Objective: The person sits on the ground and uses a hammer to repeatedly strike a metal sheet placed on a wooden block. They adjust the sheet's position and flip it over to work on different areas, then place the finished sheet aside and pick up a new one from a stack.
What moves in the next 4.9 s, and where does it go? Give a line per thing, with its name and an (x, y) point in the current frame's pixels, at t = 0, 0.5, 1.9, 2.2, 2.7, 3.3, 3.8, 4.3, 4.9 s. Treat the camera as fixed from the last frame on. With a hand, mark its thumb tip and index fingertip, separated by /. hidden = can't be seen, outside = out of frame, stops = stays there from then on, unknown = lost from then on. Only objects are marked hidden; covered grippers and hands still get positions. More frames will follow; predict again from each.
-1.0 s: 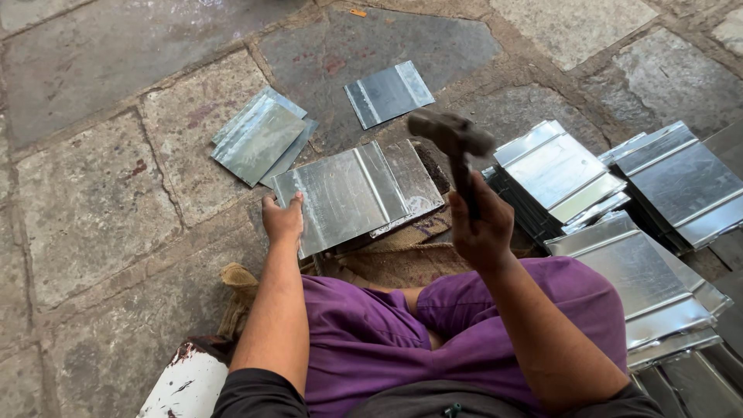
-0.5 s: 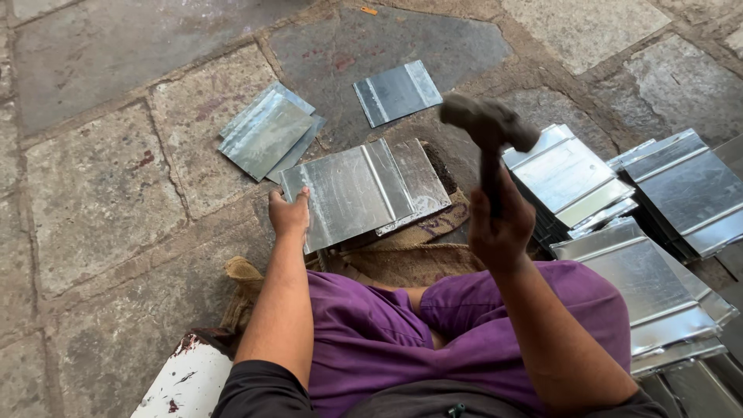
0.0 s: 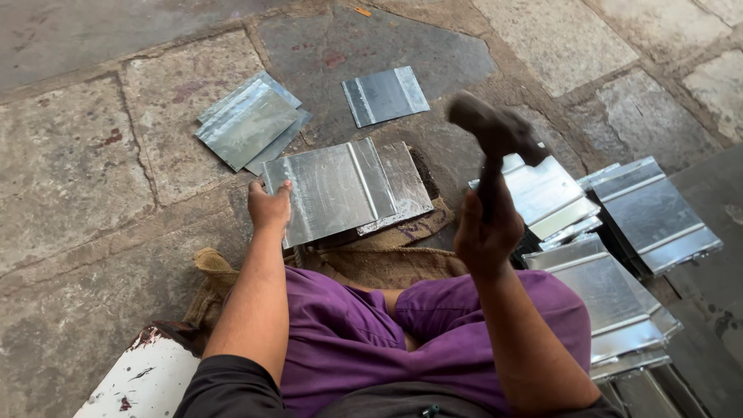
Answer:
hammer with dark handle: (492, 160) (499, 157) (439, 181) (412, 200) (416, 198) (445, 176) (434, 196) (422, 212) (635, 296)
ridged galvanized metal sheet: (329, 192) (330, 191) (334, 190) (331, 188) (333, 185) (333, 188) (332, 186) (338, 184) (345, 181)
left hand: (289, 182)/(267, 182) (289, 180)/(264, 179) (295, 184)/(267, 177) (293, 182)/(269, 176) (295, 179)/(267, 173) (294, 179)/(265, 175) (293, 180)/(264, 177) (299, 175)/(270, 172) (307, 174)/(283, 173)
right hand: (466, 199)/(478, 175) (459, 200)/(466, 177) (442, 219)/(445, 201) (424, 221)/(427, 210) (427, 222)/(434, 211) (444, 212)/(446, 198) (437, 230)/(439, 214) (432, 237)/(436, 228) (527, 246)/(512, 228)

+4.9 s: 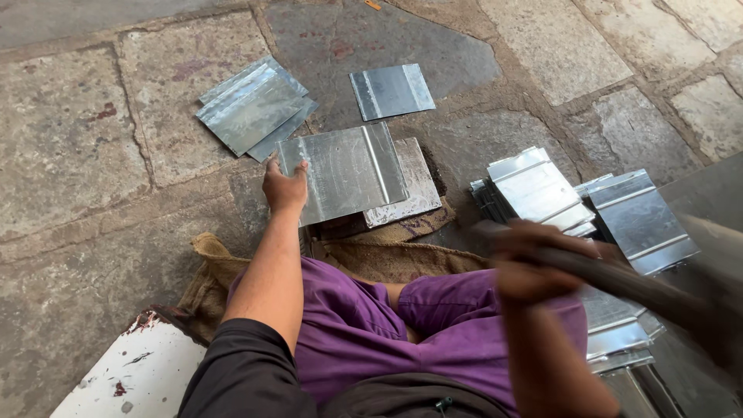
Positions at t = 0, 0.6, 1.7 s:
hammer with dark handle: (633, 290) (704, 235) (433, 144)
ridged galvanized metal sheet: (342, 173) (361, 207) (355, 208)
left hand: (304, 162)/(278, 160) (330, 188)/(293, 179) (324, 190)/(287, 180)
right hand: (534, 242)/(519, 225) (719, 281)/(679, 217) (442, 181)/(438, 185)

